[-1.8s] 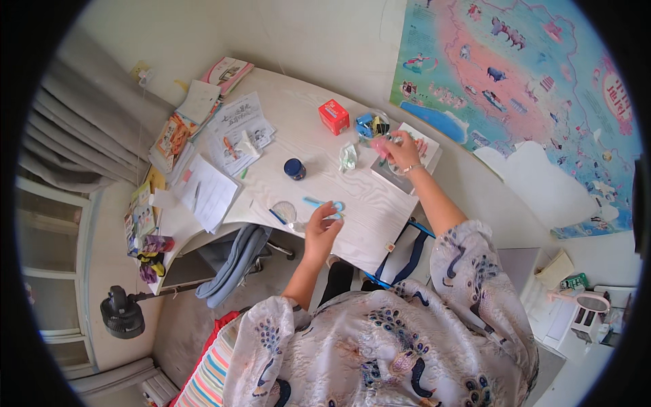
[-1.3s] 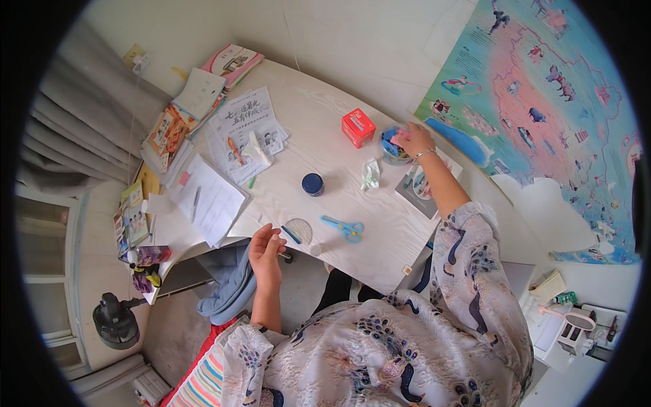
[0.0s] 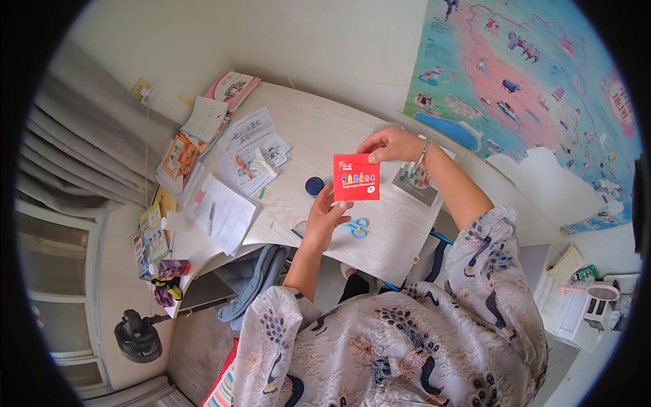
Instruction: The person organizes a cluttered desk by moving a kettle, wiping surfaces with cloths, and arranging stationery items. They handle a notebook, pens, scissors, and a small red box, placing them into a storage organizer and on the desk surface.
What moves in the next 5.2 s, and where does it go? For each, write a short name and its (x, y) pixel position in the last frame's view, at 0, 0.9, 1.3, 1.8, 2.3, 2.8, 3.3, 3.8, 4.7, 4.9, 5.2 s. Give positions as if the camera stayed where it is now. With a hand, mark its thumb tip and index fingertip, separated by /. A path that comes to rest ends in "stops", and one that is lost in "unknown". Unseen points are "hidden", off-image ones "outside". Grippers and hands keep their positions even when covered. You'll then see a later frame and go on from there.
small red box: (356, 177) (351, 124) (356, 127) stops
crumpled white tissue: (368, 172) (368, 172) (368, 172) (366, 172) (448, 245) hidden hidden hidden hidden hidden hidden
thin cotton swab: hidden hidden hidden hidden (384, 205) (384, 205) (384, 205) (379, 211) (415, 249) (424, 250) hidden
left hand: (345, 201)/(334, 185) (294, 220)/(290, 209) (294, 242)/(291, 234) (304, 236)/(300, 228) (344, 243)/(341, 233) (369, 258)/(367, 249) (357, 271)/(353, 262) (358, 272)/(354, 264) (385, 283)/(382, 275) (381, 278)/(376, 269) (369, 253)/(361, 243)
right hand: (372, 161)/(361, 153) (357, 128)/(362, 110) (378, 120)/(378, 105) (368, 181)/(369, 172) (453, 255)/(452, 251) (433, 188)/(431, 187) (411, 176)/(409, 167) (387, 209)/(385, 209) (415, 253)/(417, 254) (427, 255)/(430, 256) (450, 262)/(455, 263)

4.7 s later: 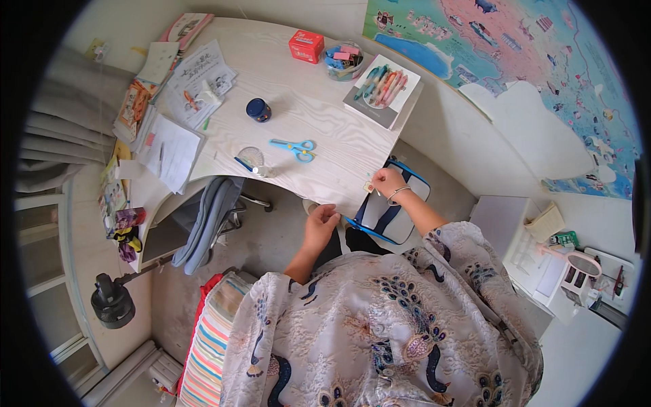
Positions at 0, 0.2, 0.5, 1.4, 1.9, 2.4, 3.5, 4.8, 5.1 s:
light blue scissors: (295, 148) (295, 148) (295, 148) (320, 148) (339, 126) (345, 134) stops
short dark blue pen: (243, 164) (243, 164) (243, 164) (243, 164) (238, 163) (241, 158) (300, 110) stops
clear plastic protractor: (250, 158) (250, 158) (250, 158) (250, 158) (250, 158) (254, 157) (321, 120) stops
small green pen cap: (206, 123) (206, 123) (206, 123) (206, 123) (206, 123) (206, 123) (206, 123) (397, 201) (379, 179)
left hand: (337, 216)/(334, 207) (333, 210)/(328, 200) (319, 181)/(310, 171) (299, 198)/(298, 193) (251, 167)/(247, 173) (253, 162)/(256, 166) (243, 133)/(242, 132) (390, 208)/(388, 204) (378, 189)/(374, 187)
right hand: (372, 183)/(375, 185) (387, 187)/(390, 188) (414, 197)/(420, 199) (330, 152)/(324, 152) (342, 143)/(341, 135) (268, 147)/(269, 149) (350, 120)/(347, 116) (438, 121)/(434, 117) (426, 164)/(423, 161)

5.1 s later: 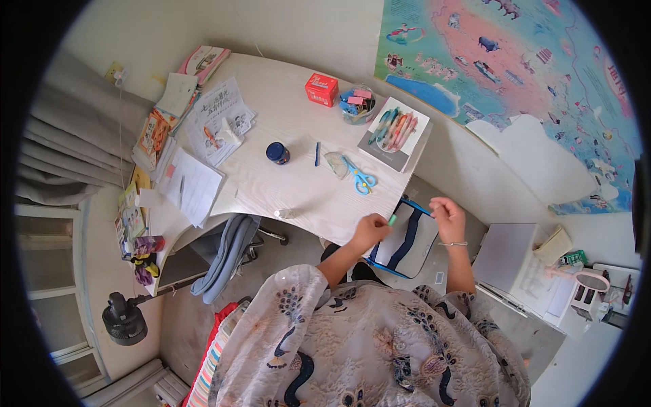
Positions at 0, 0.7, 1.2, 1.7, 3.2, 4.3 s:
small red box: (321, 90) (321, 90) (321, 90) (321, 90) (303, 103) (294, 112)
small green pen cap: (392, 220) (345, 152) (347, 153) (367, 170) (309, 127) (309, 127)
left hand: (390, 229)/(387, 227) (346, 160)/(342, 162) (347, 160)/(344, 160) (362, 176)/(362, 179) (300, 112)/(300, 94) (283, 119)/(283, 110)
right hand: (436, 204)/(433, 201) (398, 210)/(399, 206) (394, 216)/(394, 213) (381, 184)/(379, 185) (334, 126)/(340, 118) (300, 128)/(301, 106)

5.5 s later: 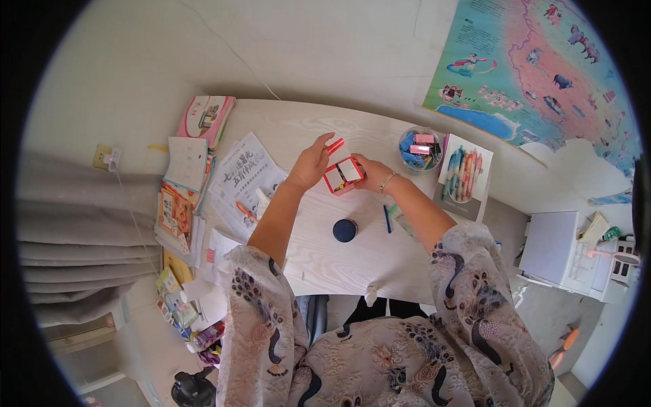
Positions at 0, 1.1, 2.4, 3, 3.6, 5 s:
small green pen cap: (394, 211) (377, 188) (339, 178) hidden hidden hidden
left hand: (326, 151)/(332, 135) (343, 179)/(320, 157) (321, 162)/(320, 159) (315, 158)/(318, 157) (314, 173)/(319, 164) (331, 189)/(330, 173)
right hand: (356, 187)/(351, 155) (393, 184)/(392, 180) (347, 173)/(347, 169) (338, 172)/(335, 167) (369, 149)/(366, 142) (355, 182)/(351, 178)

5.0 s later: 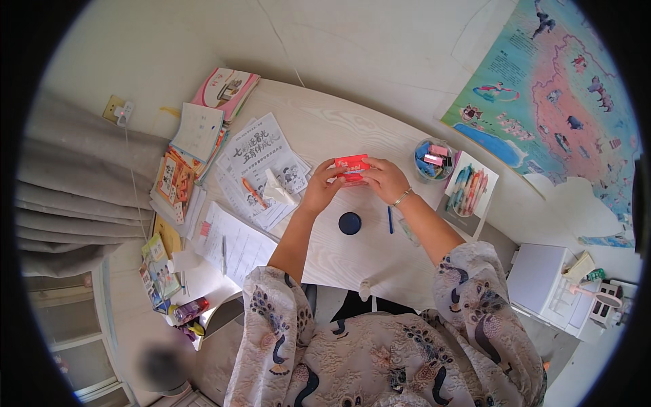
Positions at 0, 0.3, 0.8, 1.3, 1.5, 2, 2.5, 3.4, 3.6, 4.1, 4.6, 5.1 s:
small red box: (352, 170) (352, 169) (352, 169) (356, 168) (352, 169) (356, 166) (357, 167) (350, 170) (351, 169) (354, 162) (402, 210) (425, 282)
left hand: (342, 182)/(345, 166) (343, 179)/(346, 162) (341, 178)/(343, 162) (343, 178)/(346, 167) (342, 183)/(344, 180) (346, 178)/(350, 171) (347, 180)/(353, 170) (336, 181)/(343, 167) (337, 181)/(346, 166) (350, 179)/(341, 148) (386, 208)/(386, 184) (425, 294)/(412, 265)
right hand: (368, 179)/(365, 174) (369, 179)/(365, 173) (368, 177)/(365, 171) (372, 178)/(368, 172) (372, 180)/(367, 175) (373, 180)/(370, 177) (365, 175)/(360, 157) (362, 178)/(357, 175) (364, 181)/(355, 174) (359, 181)/(362, 146) (407, 236)/(420, 190) (431, 291)/(440, 262)

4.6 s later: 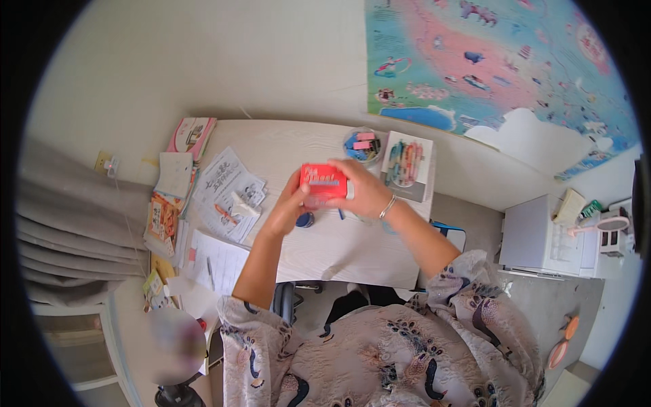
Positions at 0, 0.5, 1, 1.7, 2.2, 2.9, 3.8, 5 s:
small red box: (323, 183) (371, 243) (392, 255) (392, 276) (478, 315) (561, 309) (602, 261) (627, 251)
left hand: (305, 182)/(311, 169) (369, 254)/(356, 234) (383, 274)/(372, 248) (371, 300)/(373, 260) (479, 316)/(487, 293) (560, 314)/(566, 300) (605, 269)/(606, 258) (574, 271)/(571, 262)
right hand: (335, 204)/(333, 162) (377, 251)/(381, 225) (403, 259)/(395, 247) (398, 298)/(407, 263) (480, 327)/(488, 298) (565, 324)/(571, 306) (602, 273)/(608, 269) (597, 285)/(599, 284)

